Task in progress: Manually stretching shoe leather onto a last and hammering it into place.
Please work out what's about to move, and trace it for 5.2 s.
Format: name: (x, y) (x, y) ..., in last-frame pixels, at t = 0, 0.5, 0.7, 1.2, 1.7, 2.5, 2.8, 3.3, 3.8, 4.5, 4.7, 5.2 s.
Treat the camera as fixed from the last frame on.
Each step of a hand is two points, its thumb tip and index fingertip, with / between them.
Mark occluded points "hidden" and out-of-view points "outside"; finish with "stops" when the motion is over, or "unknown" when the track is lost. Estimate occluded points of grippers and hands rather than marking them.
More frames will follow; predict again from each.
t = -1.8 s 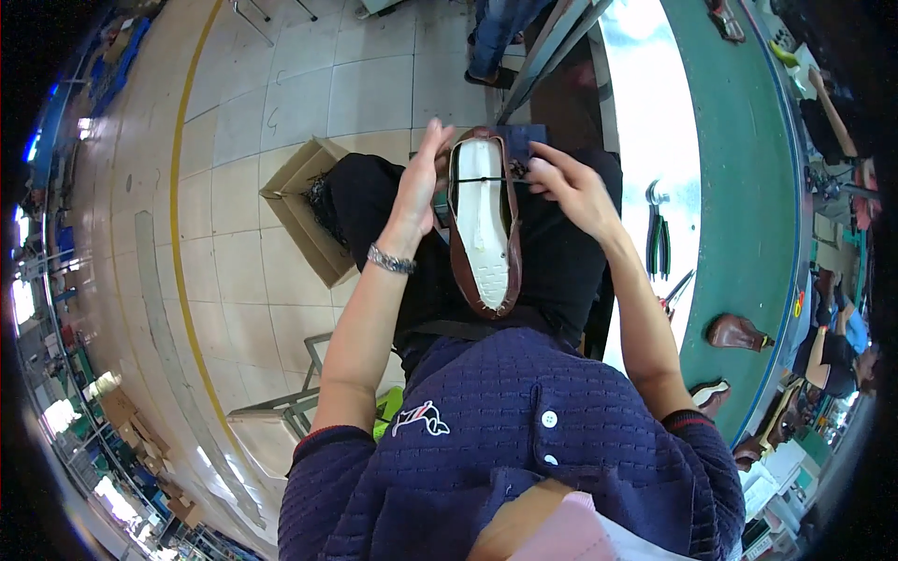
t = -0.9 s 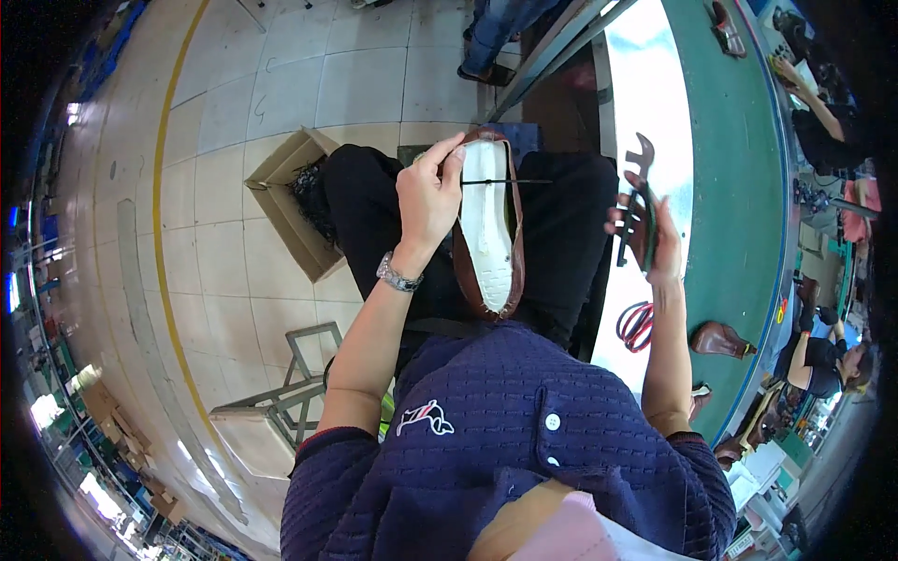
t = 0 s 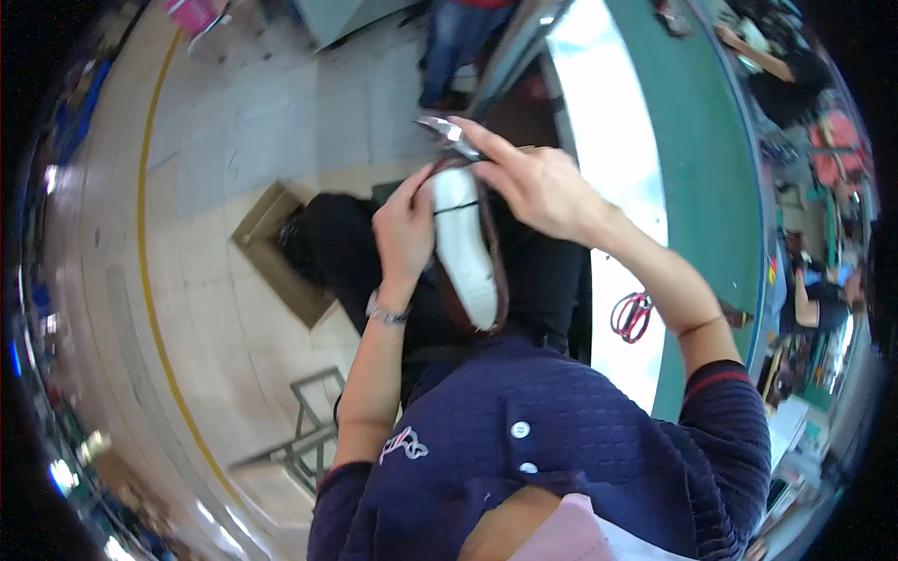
brown leather boot on a last: (467, 245) (443, 266) (435, 258) (426, 263) (457, 259) (462, 254) (477, 264) (467, 259) (473, 244) (520, 163) (502, 161) (522, 164)
green-handled lasting pliers: (470, 147) (591, 169) (619, 208) (620, 214) (620, 214) (620, 214) (620, 214) (620, 214) (620, 214) (611, 201) (606, 202) (584, 174)
red-handled scissors: (633, 313) (633, 313) (633, 313) (626, 309) (643, 301) (517, 295) (610, 254) (633, 278) (633, 289) stops
black zip tie: (460, 208) (431, 221) (425, 218) (430, 224) (459, 218) (459, 215) (458, 217) (457, 220) hidden hidden hidden hidden
left hand: (427, 185)/(425, 169) (434, 242)/(401, 207) (419, 256)/(409, 240) (395, 274)/(389, 279) (433, 280)/(432, 281) (485, 310)/(419, 233) (473, 225)/(467, 200) (444, 224)/(440, 226) (288, 237)/(256, 223) (532, 136)/(521, 133) (512, 125)/(496, 129) (520, 208)/(510, 121)
right hand: (488, 171)/(469, 119) (562, 185)/(583, 157) (594, 218)/(620, 197) (621, 331)/(636, 333) (635, 314)/(631, 311) (504, 299)/(512, 326) (596, 263)/(594, 269) (629, 279)/(644, 261) (511, 292)/(512, 252) (599, 209)/(618, 194) (600, 196)/(596, 189) (579, 204)/(564, 147)

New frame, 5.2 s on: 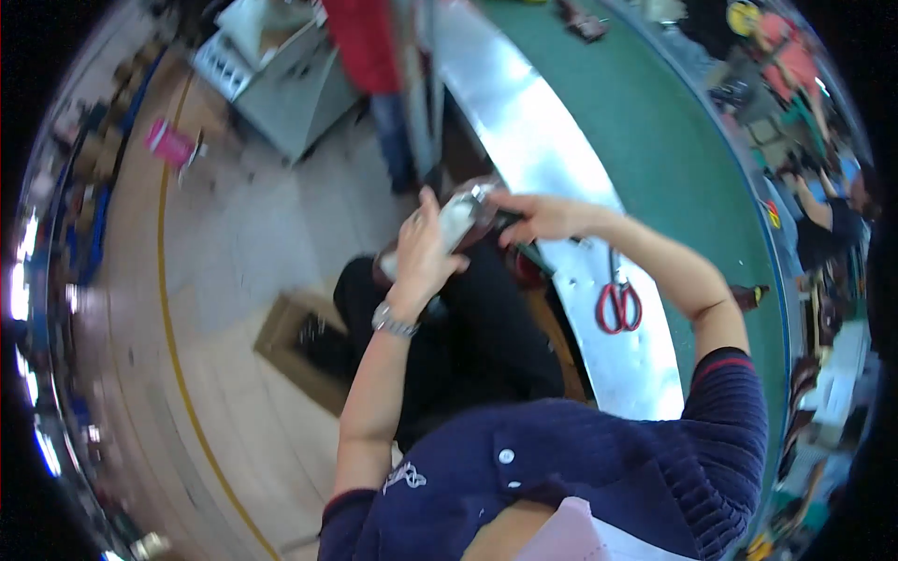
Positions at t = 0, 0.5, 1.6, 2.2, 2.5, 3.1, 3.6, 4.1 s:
brown leather boot on a last: (449, 224) (446, 240) (446, 238) (440, 236) (445, 236) (436, 243) (442, 248) (419, 234)
green-handled lasting pliers: (500, 212) (486, 229) (489, 208) (465, 221) (465, 221) (453, 209) (449, 236) (417, 212)
left hand: (463, 264)/(425, 191) (459, 260)/(431, 210) (460, 259)/(440, 220) (454, 260)/(434, 227) (457, 255)/(426, 217) (442, 264)/(425, 236) (448, 269)/(416, 230) (408, 267)/(397, 237)
right hand: (505, 241)/(477, 195) (493, 245)/(471, 203) (486, 223)/(473, 186) (471, 238)/(448, 196) (477, 248)/(449, 202) (473, 239)/(436, 195) (468, 251)/(437, 205) (434, 242)/(417, 185)

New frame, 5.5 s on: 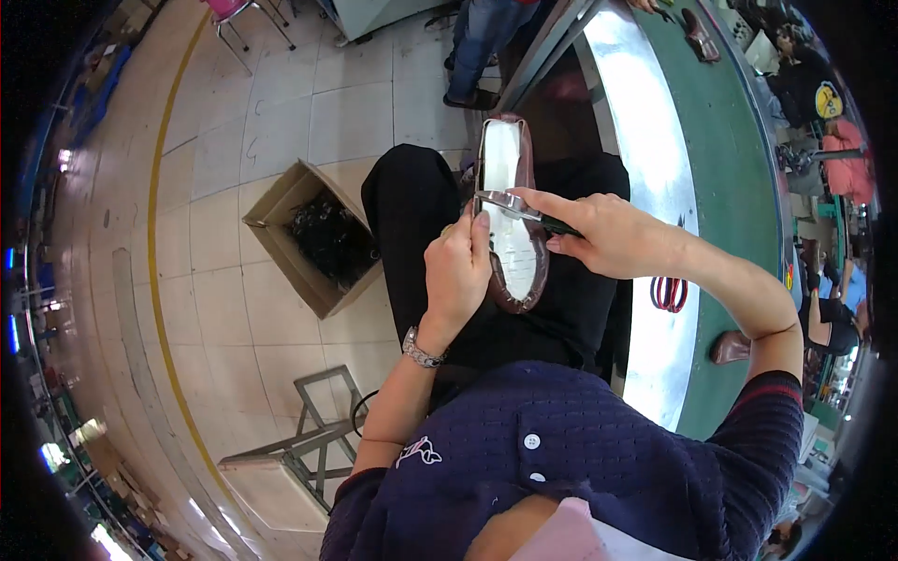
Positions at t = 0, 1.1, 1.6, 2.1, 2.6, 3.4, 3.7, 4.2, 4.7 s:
brown leather boot on a last: (507, 217) (507, 218) (504, 214) (507, 213) (509, 221) (506, 214) (510, 206) (525, 192) (531, 238)
green-handled lasting pliers: (530, 213) (507, 128) (514, 170) (515, 198) (508, 208) (518, 268) (523, 233) (639, 263) (592, 298)
left hand: (481, 218)/(476, 207) (505, 176)/(491, 150) (510, 202)/(499, 172) (506, 220)/(499, 192) (506, 229)/(488, 198) (527, 286)/(486, 197) (513, 252)/(492, 191) (546, 275)/(489, 160) (515, 208)/(517, 190)
right hand: (560, 250)/(522, 191) (528, 150)/(482, 100) (538, 183)/(490, 145) (534, 214)/(489, 175) (539, 230)/(489, 171) (564, 270)/(504, 236) (550, 248)/(513, 192) (626, 274)/(619, 245) (581, 278)/(564, 278)

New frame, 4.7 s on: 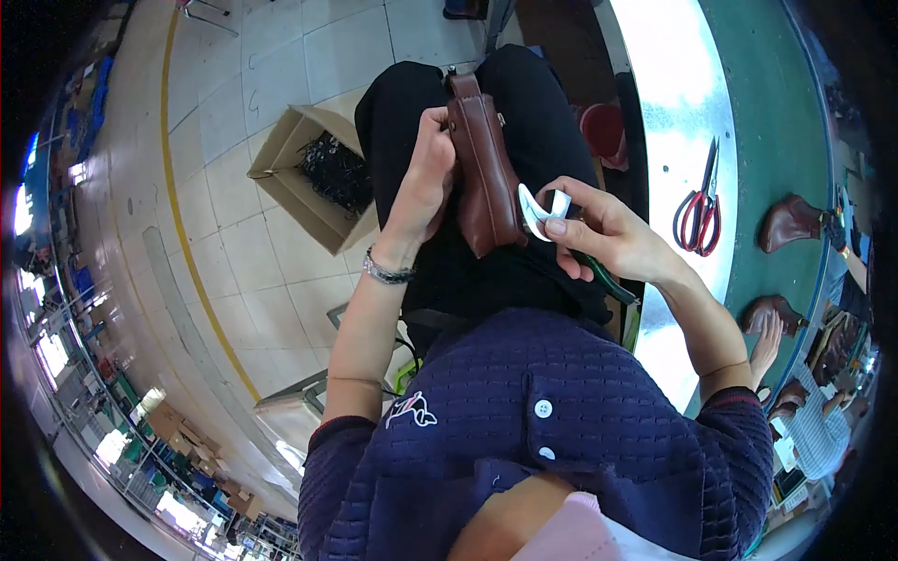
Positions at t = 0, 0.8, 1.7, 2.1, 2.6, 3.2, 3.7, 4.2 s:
brown leather boot on a last: (483, 171) (488, 190) (504, 245) (526, 264) (482, 222) (715, 135) (830, 236) (830, 236)
green-handled lasting pliers: (572, 241) (566, 239) (584, 291) (673, 175) (693, 165) stops
left hand: (441, 141)/(470, 112) (483, 133)/(489, 140) (457, 174)/(495, 140) (469, 163)/(536, 225) (435, 67)/(502, 176) (508, 79)/(548, 84) unknown
right hand: (549, 219)/(535, 216) (534, 239)/(544, 215) (554, 299)/(561, 267) (664, 177)/(666, 149) (598, 214)/(609, 137) (691, 210)/(686, 186) (807, 203)/(813, 191) unknown

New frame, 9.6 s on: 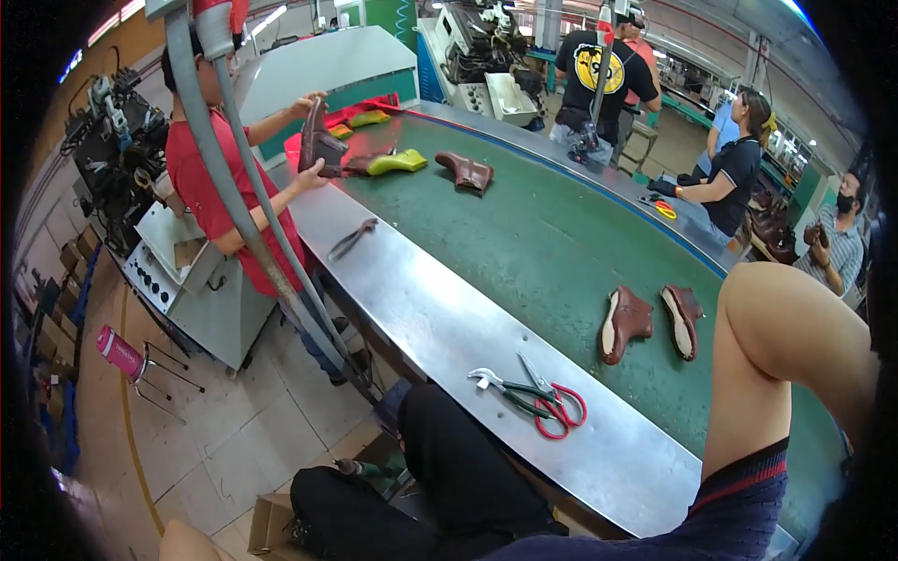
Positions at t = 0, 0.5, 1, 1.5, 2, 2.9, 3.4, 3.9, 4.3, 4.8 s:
brown leather boot on a last: (319, 142) (319, 142) (319, 142) (319, 142) (319, 142) (319, 142) (319, 142) (319, 142) (413, 278) (379, 327)

